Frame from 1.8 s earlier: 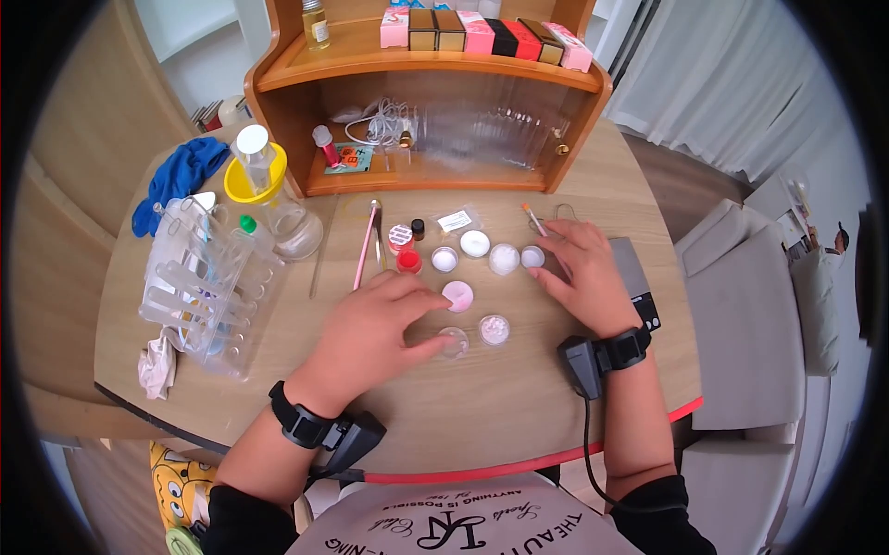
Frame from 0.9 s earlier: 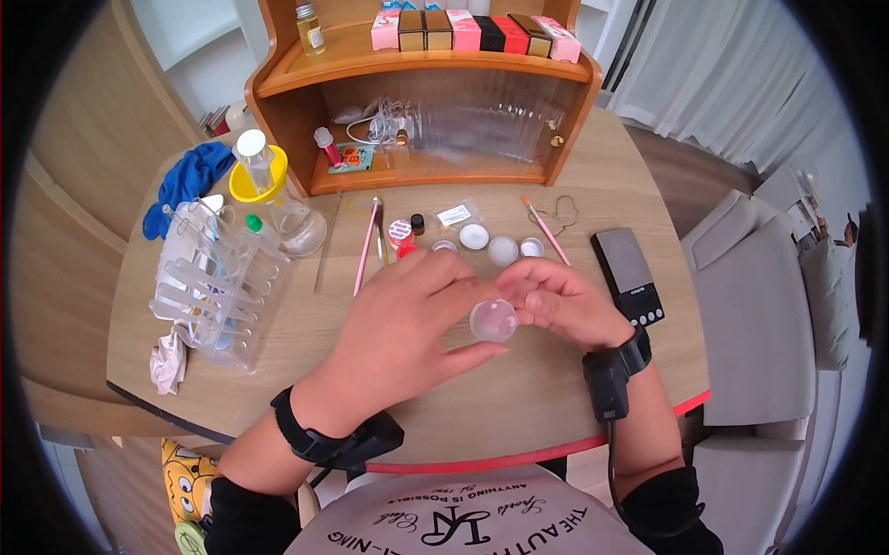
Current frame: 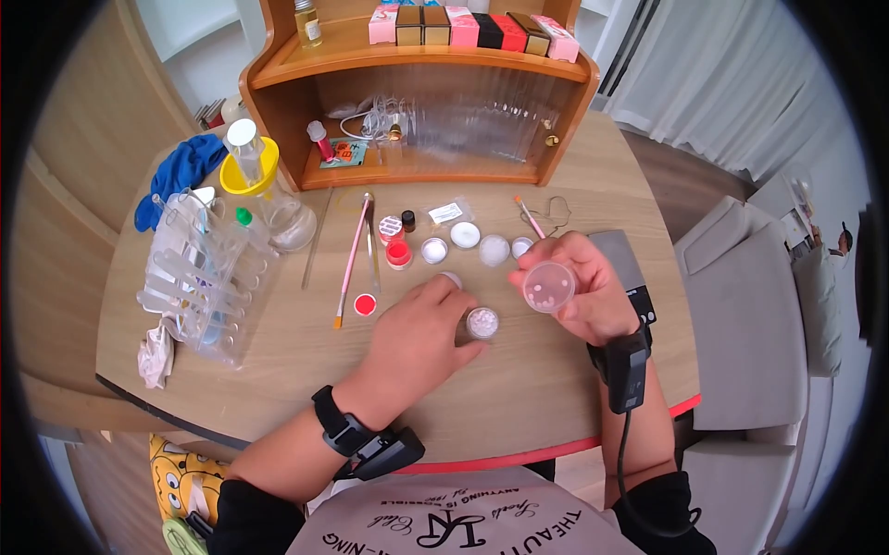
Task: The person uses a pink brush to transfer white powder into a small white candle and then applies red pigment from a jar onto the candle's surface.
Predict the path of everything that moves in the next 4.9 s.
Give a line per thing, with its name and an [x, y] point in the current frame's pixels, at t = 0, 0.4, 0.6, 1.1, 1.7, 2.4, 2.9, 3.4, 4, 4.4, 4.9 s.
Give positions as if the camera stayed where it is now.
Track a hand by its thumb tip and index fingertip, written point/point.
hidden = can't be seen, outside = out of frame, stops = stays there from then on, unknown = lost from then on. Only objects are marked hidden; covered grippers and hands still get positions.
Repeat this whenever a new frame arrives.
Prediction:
clear round plastic lid: [549, 286] [511, 290] [494, 298] [483, 302] [494, 299] [492, 299] [486, 300] [501, 287] [493, 294] [498, 291] [492, 295]
right hand: [561, 322]/[550, 254] [518, 329]/[517, 272] [499, 331]/[492, 283] [489, 329]/[478, 285] [494, 331]/[484, 283] [494, 330]/[479, 290] [500, 322]/[488, 280] [510, 325]/[507, 269] [499, 324]/[491, 283] stops

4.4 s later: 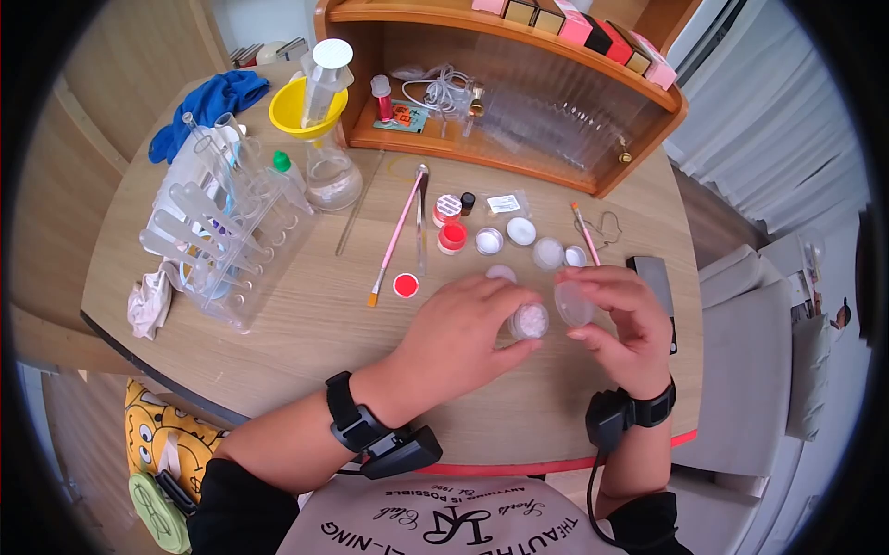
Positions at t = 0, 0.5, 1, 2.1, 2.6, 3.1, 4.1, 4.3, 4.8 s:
clear round plastic lid: [574, 302] [568, 305] [550, 326] [521, 279] [530, 300] [528, 318] [529, 321] [527, 315] [576, 314]
small clear jar of pale pink flakes: [529, 321] [522, 338] hidden [521, 336] stops
pink-handled brush: [588, 241] [588, 241] [588, 241] [603, 237] [684, 297] [627, 329] [630, 339] [695, 329] [607, 326]
left hand: [530, 341]/[533, 298] [516, 357]/[528, 320] [520, 283]/[551, 305] [503, 283]/[522, 247] [518, 328]/[535, 269] [513, 340]/[531, 302] [509, 346]/[531, 306] [507, 345]/[529, 301] [530, 339]/[543, 276]
right hand: [565, 338]/[576, 292] [567, 339]/[575, 287] [559, 358]/[555, 303] [605, 270]/[602, 255] [692, 289]/[662, 282] [578, 327]/[584, 322] [582, 334]/[584, 334] [633, 325]/[630, 320] [556, 335]/[564, 298]

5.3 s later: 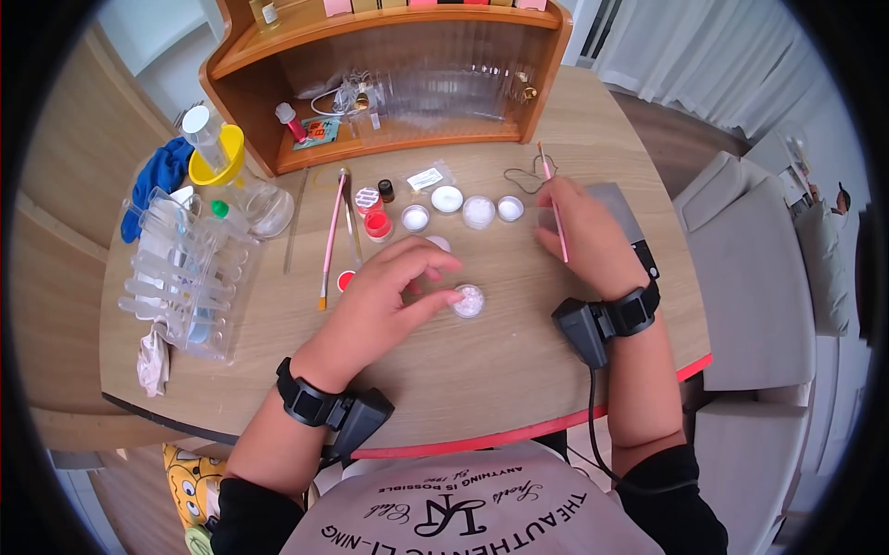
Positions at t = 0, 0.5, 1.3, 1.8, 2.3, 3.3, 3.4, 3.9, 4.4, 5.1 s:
clear round plastic lid: [546, 219] [542, 223] [534, 230] [534, 230] [534, 230] [548, 228] [547, 224] [485, 240] [483, 252] [461, 283]
small clear jar of pale pink flakes: [468, 301] [468, 301] [468, 301] [468, 301] [468, 301] [465, 302] [462, 293] [443, 256] [452, 262] [465, 285]
pink-handled brush: [554, 205] [520, 214] [462, 224] stops
left hand: [454, 299]/[454, 269] [454, 304]/[456, 279] [457, 309]/[452, 286] [450, 303]/[446, 283] [439, 294]/[445, 277] [460, 327]/[458, 287] [457, 324]/[457, 283] [442, 282]/[436, 232] [446, 291]/[437, 244] [455, 311]/[451, 239]
right hand: [547, 230]/[548, 201] [535, 233]/[515, 210] [525, 341]/[529, 329] [520, 332]/[523, 326] [476, 306]/[473, 296] [544, 241]/[557, 215] [546, 237]/[555, 212] [498, 257]/[485, 211] [493, 277]/[480, 233] [468, 312]/[455, 264]

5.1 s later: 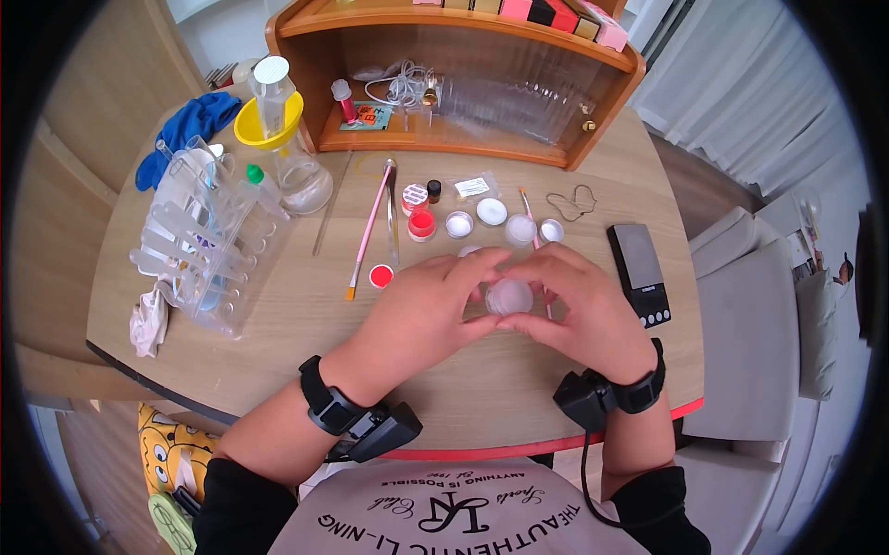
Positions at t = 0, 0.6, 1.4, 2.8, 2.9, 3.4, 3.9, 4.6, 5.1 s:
clear round plastic lid: [511, 298] [515, 293] [523, 291] [519, 292] [518, 294] [521, 293] [671, 291] [584, 287] [587, 249]
small clear jar of pale pink flakes: [504, 300] [507, 297] [514, 292] [510, 293] [510, 294] [512, 293] [665, 291] [581, 290] [586, 251]
left hand: [492, 324]/[505, 254] [504, 323]/[503, 264] [502, 296]/[517, 268] [493, 278]/[515, 276] [494, 279]/[515, 277] [495, 282]/[519, 275] [467, 250]/[509, 252] [476, 258]/[505, 258] [505, 315]/[496, 334]
right hand: [511, 327]/[509, 279] [517, 328]/[528, 282] [533, 318]/[525, 267] [524, 323]/[525, 272] [525, 322]/[522, 271] [521, 324]/[520, 269] [589, 311]/[649, 265] [573, 307]/[624, 269] [587, 261]/[588, 230]

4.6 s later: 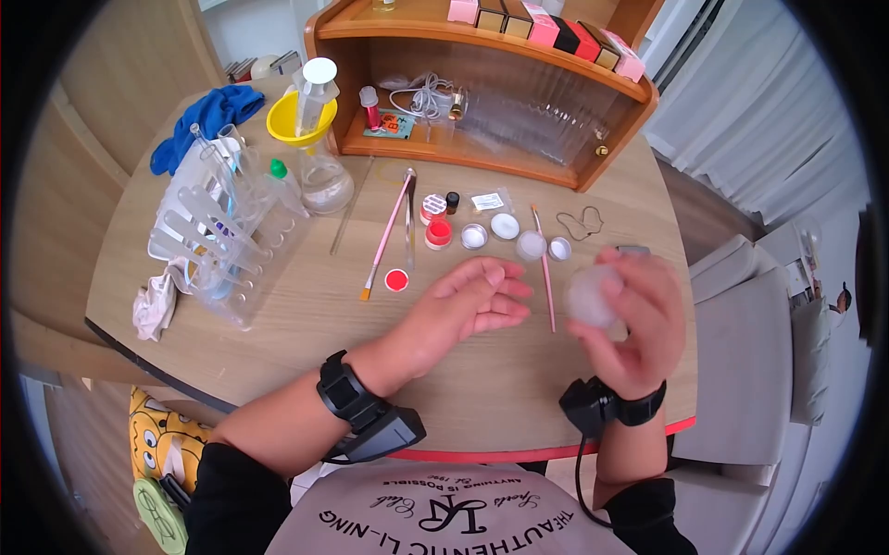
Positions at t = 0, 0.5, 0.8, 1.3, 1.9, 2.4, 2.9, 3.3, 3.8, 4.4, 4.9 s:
clear round plastic lid: [596, 297] [592, 266] [586, 272] hidden hidden hidden hidden hidden [585, 273] stops
small clear jar of pale pink flakes: [593, 300] [591, 269] [586, 275] hidden hidden hidden hidden hidden [585, 276] stops
small silver cap with white lining: [560, 248] [560, 248] [560, 248] [560, 249] [575, 242] [554, 261] [551, 254] [574, 277] [508, 316] [482, 332] [482, 333]
left hand: [493, 268]/[518, 270] [516, 323]/[506, 341] [521, 341]/[507, 349] [525, 358]/[502, 358] [510, 329]/[490, 330] [474, 306]/[475, 264] [462, 271]/[449, 229] [452, 253]/[434, 223] [381, 240]/[360, 214] [393, 294]/[393, 265] [389, 279]/[385, 266]
right hand: [582, 317]/[631, 283] [593, 278]/[595, 249] [583, 288]/[592, 259] [561, 265]/[572, 242] [569, 256]/[579, 234] [550, 278]/[558, 246] [543, 278]/[559, 243] [564, 306]/[572, 254] [506, 339]/[497, 306] [488, 361]/[476, 317] [482, 365]/[475, 312]

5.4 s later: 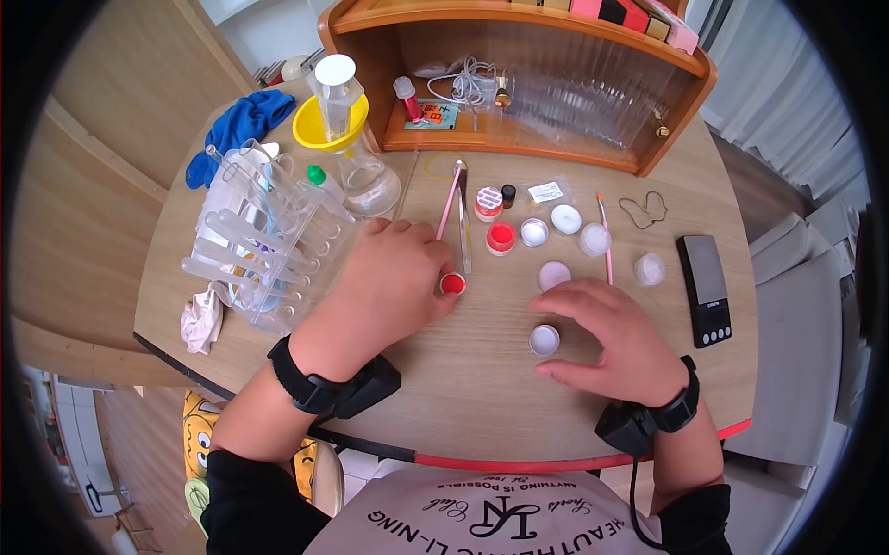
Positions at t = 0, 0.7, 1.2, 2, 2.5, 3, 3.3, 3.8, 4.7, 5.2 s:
small round lid with red inside: [451, 283] [560, 267] [623, 249] [618, 241] [601, 245] [606, 246] [602, 251] [602, 255] [608, 262] [575, 249]
small jar of red pigment: [500, 237] hidden hidden [518, 251] [543, 250] [556, 258] [558, 256] [565, 259] [565, 261] [557, 256]
left hand: [444, 290]/[438, 274] [531, 269]/[537, 245] [563, 266]/[533, 216] [528, 269]/[511, 246] [545, 276]/[541, 240] [567, 289]/[549, 241] [565, 289]/[550, 242] [572, 291]/[560, 246] [579, 286]/[564, 244] [571, 275]/[558, 232]
right hand: [548, 367]/[542, 307] [647, 237]/[585, 239] [672, 232]/[600, 227] [674, 234]/[610, 218] [659, 235]/[593, 218] [667, 243]/[597, 218] [664, 244]/[595, 216] [637, 276]/[598, 220] [572, 331]/[604, 221] [591, 305]/[584, 246]

